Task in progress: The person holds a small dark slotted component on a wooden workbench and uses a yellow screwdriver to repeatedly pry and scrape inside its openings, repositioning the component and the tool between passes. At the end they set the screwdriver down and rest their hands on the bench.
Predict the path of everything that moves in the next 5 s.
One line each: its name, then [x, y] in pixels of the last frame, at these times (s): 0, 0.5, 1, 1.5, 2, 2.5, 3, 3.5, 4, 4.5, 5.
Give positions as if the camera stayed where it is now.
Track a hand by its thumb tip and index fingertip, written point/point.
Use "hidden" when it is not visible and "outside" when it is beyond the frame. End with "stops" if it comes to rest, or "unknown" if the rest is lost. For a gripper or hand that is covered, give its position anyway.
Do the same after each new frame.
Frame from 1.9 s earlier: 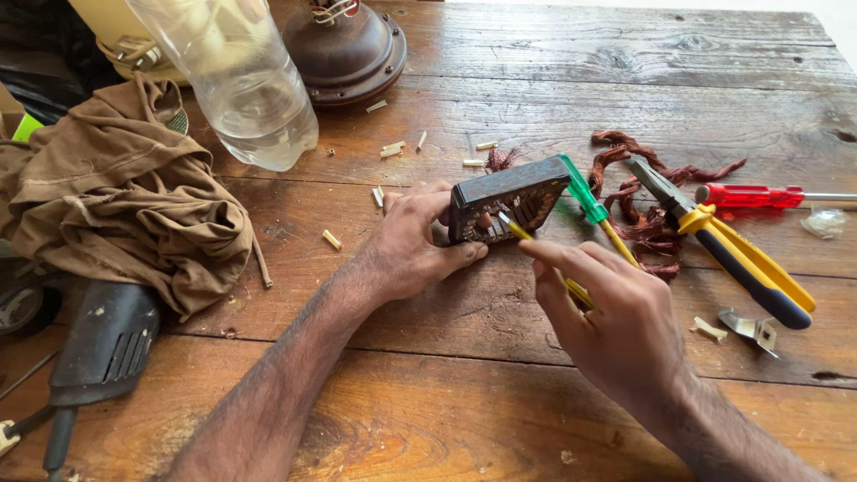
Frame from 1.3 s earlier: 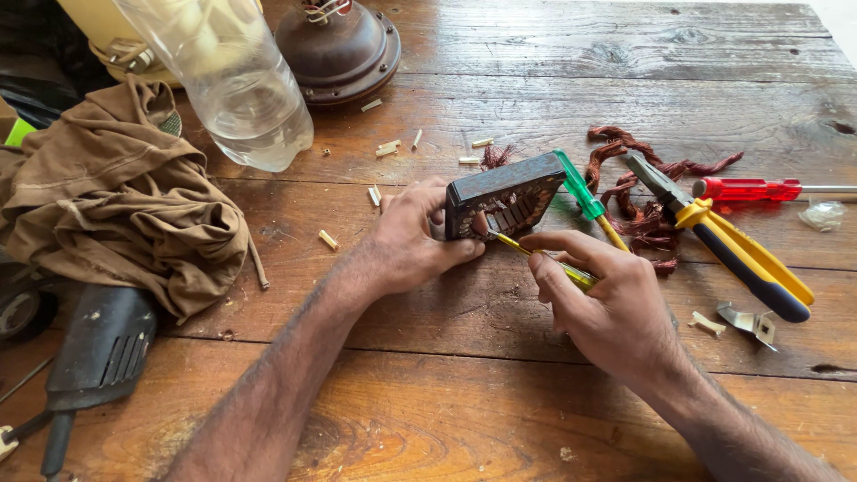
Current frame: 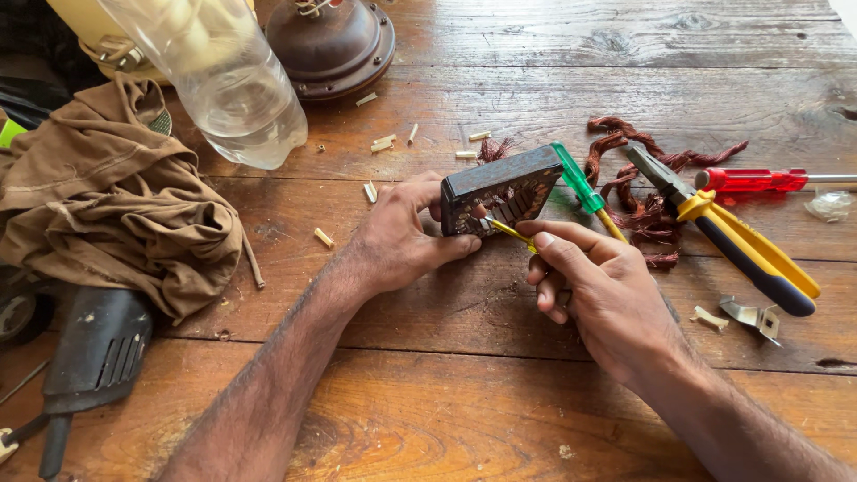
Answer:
small yellow screwdriver: [530, 244] [536, 251] [530, 252] [531, 250] [533, 241] [536, 247] [541, 245] [543, 246] [545, 243] [522, 231] [561, 241]
left hand: [475, 246]/[473, 214] [477, 246]/[473, 214] [476, 249]/[474, 215] [478, 252]/[477, 219] [478, 247]/[467, 218] [478, 246]/[471, 217] [477, 248]/[473, 217] [484, 244]/[475, 212] [488, 248]/[486, 215] [486, 249]/[482, 219] [500, 247]/[489, 198]
right hand: [547, 241]/[522, 230] [539, 252]/[522, 241] [535, 250]/[517, 241] [537, 248]/[512, 236] [531, 249]/[512, 221] [536, 248]/[518, 234] [539, 244]/[520, 234] [540, 241]/[516, 234] [539, 245]/[518, 226] [530, 250]/[517, 217] [556, 253]/[555, 220]

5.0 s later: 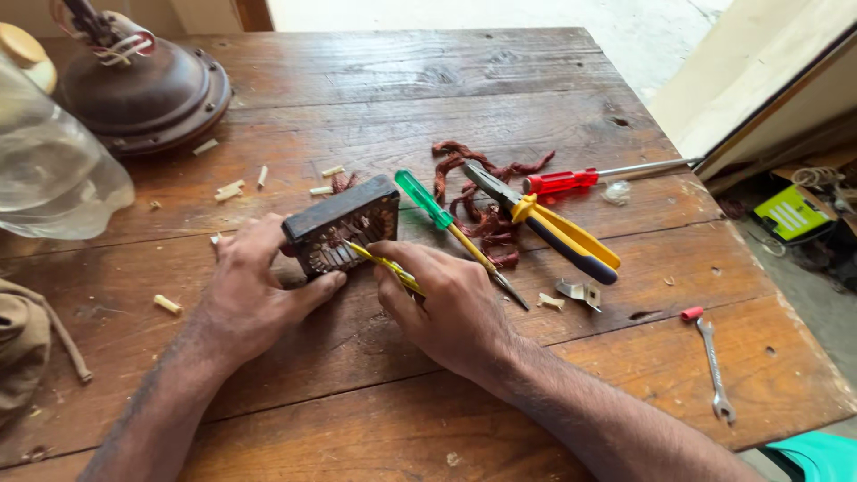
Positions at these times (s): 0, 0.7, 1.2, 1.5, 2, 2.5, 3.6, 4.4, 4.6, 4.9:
small yellow screwdriver: [386, 266] [396, 262] [390, 281] [383, 283] [386, 281] [376, 277] stops
left hand: [340, 281]/[321, 236] [347, 282]/[327, 255] [330, 289]/[312, 245] [327, 286]/[308, 242] [324, 285]/[306, 239] [319, 288]/[311, 268] stops
right hand: [383, 278]/[377, 248] [392, 272]/[387, 246] [379, 286]/[381, 267] [372, 289]/[373, 271] [374, 285]/[375, 267] [367, 280]/[369, 267] stops

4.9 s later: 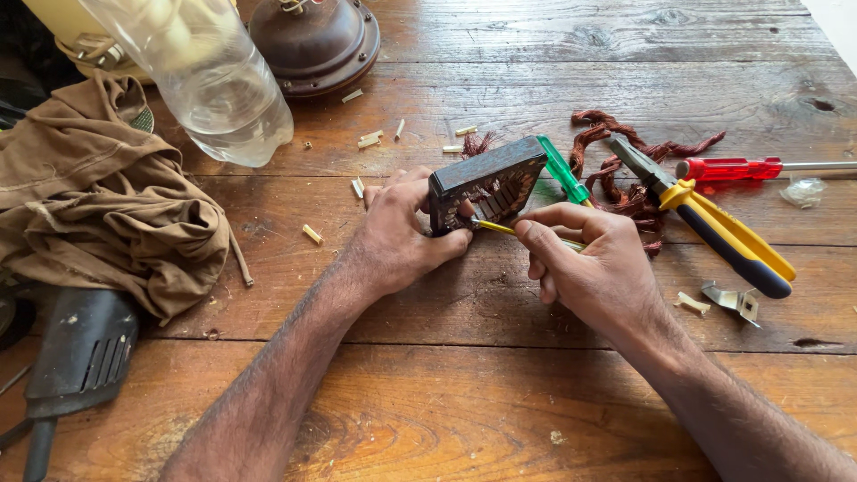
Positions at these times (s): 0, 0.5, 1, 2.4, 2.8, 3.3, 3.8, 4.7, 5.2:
small yellow screwdriver: [520, 233] [521, 232] [526, 231] [525, 221] [545, 219] [537, 236] [531, 245] [533, 238] [529, 238]
left hand: [465, 241]/[464, 216] [466, 241]/[464, 219] [467, 240]/[464, 214] [466, 239]/[461, 203] [467, 245]/[462, 213] [468, 252]/[461, 198] [468, 246]/[455, 200] [469, 244]/[462, 197] [464, 245]/[459, 217]
right hand: [521, 229]/[514, 229] [521, 227]/[514, 228] [521, 226]/[512, 220] [506, 225]/[504, 204] [530, 215]/[530, 192] [523, 233]/[524, 212] [518, 245]/[517, 229] stops

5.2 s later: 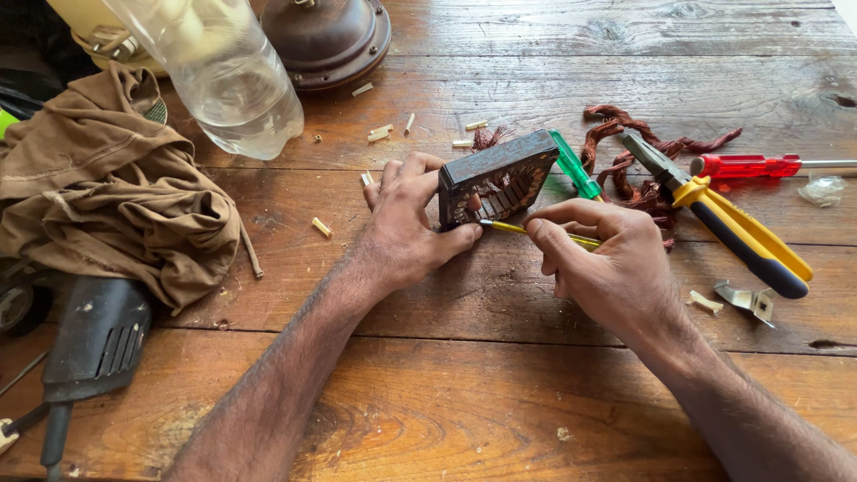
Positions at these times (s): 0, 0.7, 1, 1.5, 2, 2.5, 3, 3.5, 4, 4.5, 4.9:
left hand: [474, 239]/[469, 211] [469, 242]/[467, 218] [469, 239]/[468, 217] [471, 239]/[471, 215] [480, 233]/[469, 205] [484, 221]/[472, 204] [482, 249]/[471, 203] [469, 242]/[474, 211] stops
right hand: [535, 227]/[527, 224] [532, 226]/[525, 225] [527, 232]/[523, 222] [529, 231]/[527, 223] [534, 226]/[528, 222] [548, 216]/[540, 215] [546, 222]/[541, 220] [536, 224]/[534, 221] stops

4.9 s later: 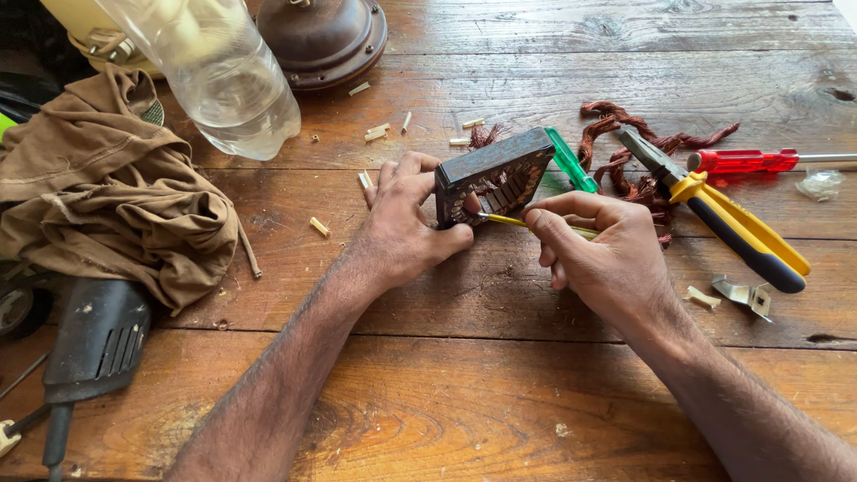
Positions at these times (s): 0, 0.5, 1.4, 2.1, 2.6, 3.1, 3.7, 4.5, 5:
small yellow screwdriver: [536, 225] [537, 223] [542, 221] [537, 206] [532, 205] [532, 200] [518, 203] [521, 244] [518, 243]
left hand: [462, 239]/[468, 210] [462, 240]/[469, 212] [474, 228]/[464, 184] [501, 207]/[485, 174] [506, 199]/[518, 178] [498, 191]/[496, 175] [469, 145]/[469, 128] [493, 232]/[490, 134] [487, 232]/[484, 142]
right hand: [533, 217]/[526, 216] [533, 215]/[525, 217] [527, 217]/[523, 194] [556, 244]/[546, 208] [553, 249]/[543, 209] [549, 245]/[538, 204] [539, 251]/[528, 209] [515, 265]/[517, 234] [511, 260]/[513, 235]

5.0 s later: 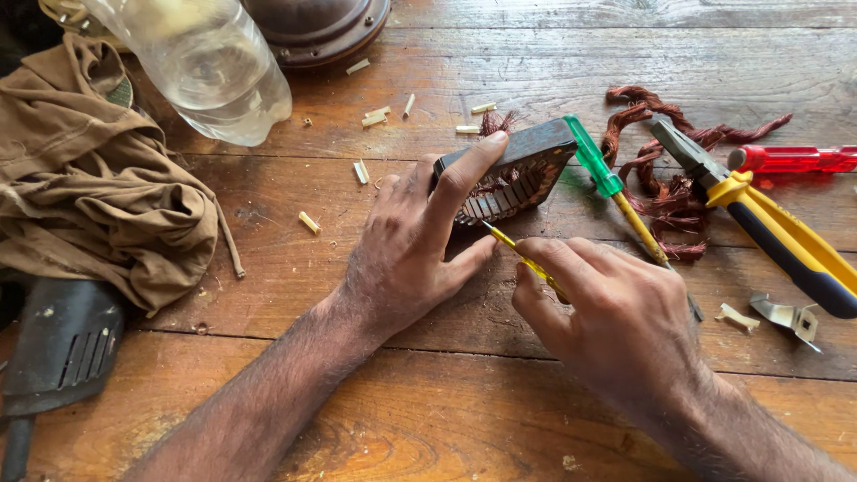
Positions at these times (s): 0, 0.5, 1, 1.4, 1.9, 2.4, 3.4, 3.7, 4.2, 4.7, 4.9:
small yellow screwdriver: [529, 262] [529, 260] [548, 262] [540, 268] [537, 267] [537, 264] [545, 255] [535, 252] [535, 241] [534, 272] [535, 272]
left hand: [493, 245]/[492, 141] [496, 246]/[495, 142] [486, 243]/[493, 140] [485, 241]/[491, 138] [483, 241]/[488, 138] [484, 235]/[490, 137] [480, 240]/[487, 138] [474, 239]/[478, 134] [471, 242]/[478, 142] [479, 244]/[486, 143] [480, 242]/[486, 140]
right hand: [520, 282]/[523, 253] [525, 277]/[527, 246] [530, 275]/[524, 239] [523, 288]/[517, 253] [523, 285]/[517, 248] [523, 270]/[515, 243] [566, 240]/[530, 235] [557, 244]/[524, 233] [527, 271]/[515, 221] [519, 294]/[519, 256] [519, 296]/[518, 253]

